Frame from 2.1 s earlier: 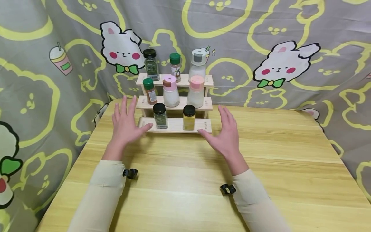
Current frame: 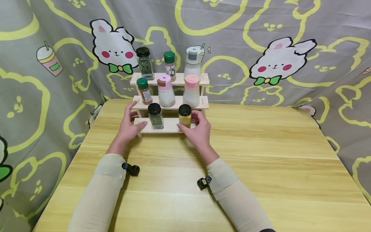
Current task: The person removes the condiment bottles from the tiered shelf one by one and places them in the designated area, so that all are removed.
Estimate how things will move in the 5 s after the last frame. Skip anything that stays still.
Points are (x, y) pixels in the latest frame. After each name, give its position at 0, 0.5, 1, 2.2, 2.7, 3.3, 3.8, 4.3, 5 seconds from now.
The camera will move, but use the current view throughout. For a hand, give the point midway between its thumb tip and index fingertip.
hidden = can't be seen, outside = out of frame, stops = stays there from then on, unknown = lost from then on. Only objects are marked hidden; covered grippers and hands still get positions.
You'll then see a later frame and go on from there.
black-capped jar of yellow spice: (185, 117) (185, 117) (189, 117) (205, 114) (216, 111) (220, 105) (220, 103) (223, 103) (224, 104)
right hand: (184, 119) (184, 119) (187, 118) (205, 114) (216, 112) (220, 106) (220, 104) (222, 104) (223, 106)

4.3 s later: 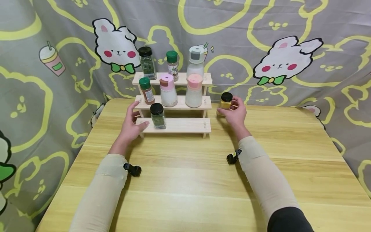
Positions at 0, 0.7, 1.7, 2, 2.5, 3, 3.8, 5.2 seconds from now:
right hand: (225, 104) (226, 106) (228, 106) (232, 107) (237, 109) (235, 110) (215, 116) (177, 118)

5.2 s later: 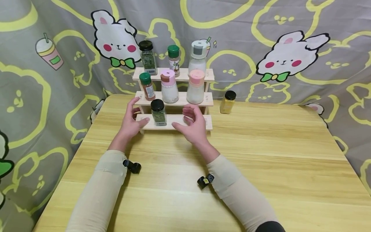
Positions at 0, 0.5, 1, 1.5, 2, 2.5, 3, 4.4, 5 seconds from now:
black-capped jar of green herbs: (159, 113) (159, 113) (159, 113) (159, 112) (159, 112) (159, 113) (163, 113) (192, 119) (212, 119)
right hand: (178, 115) (169, 112) (163, 111) (159, 111) (157, 111) (158, 111) (162, 112) (192, 119) (212, 118)

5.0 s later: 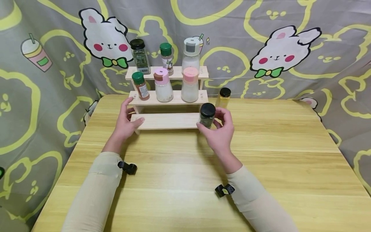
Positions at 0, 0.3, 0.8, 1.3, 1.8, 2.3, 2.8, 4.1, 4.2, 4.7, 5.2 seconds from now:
black-capped jar of green herbs: (206, 117) (216, 117) (229, 115) (243, 112) (247, 107) (248, 99) (247, 96) (243, 99) stops
right hand: (207, 117) (216, 117) (229, 116) (242, 112) (248, 106) (249, 99) (248, 96) (244, 98) stops

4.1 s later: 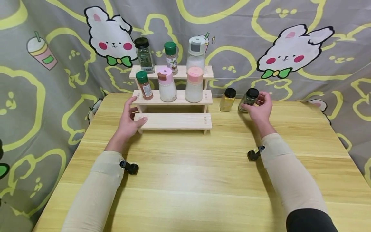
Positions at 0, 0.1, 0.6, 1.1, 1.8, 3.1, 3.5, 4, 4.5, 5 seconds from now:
right hand: (250, 99) (250, 99) (249, 101) (250, 101) (252, 103) (256, 109) (251, 108) (242, 105) (231, 102) (223, 98)

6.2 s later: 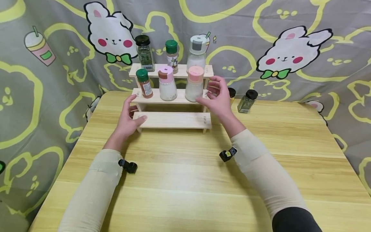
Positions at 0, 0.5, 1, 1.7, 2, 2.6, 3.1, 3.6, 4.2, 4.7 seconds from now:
glass shaker with peach-pink cap: (195, 83) (195, 83) (194, 84) (195, 84) (196, 83) (203, 85) (211, 87) (219, 91) (232, 97) (242, 100)
right hand: (204, 88) (197, 85) (195, 84) (195, 84) (196, 84) (204, 86) (211, 89) (219, 92) (233, 97) (242, 100)

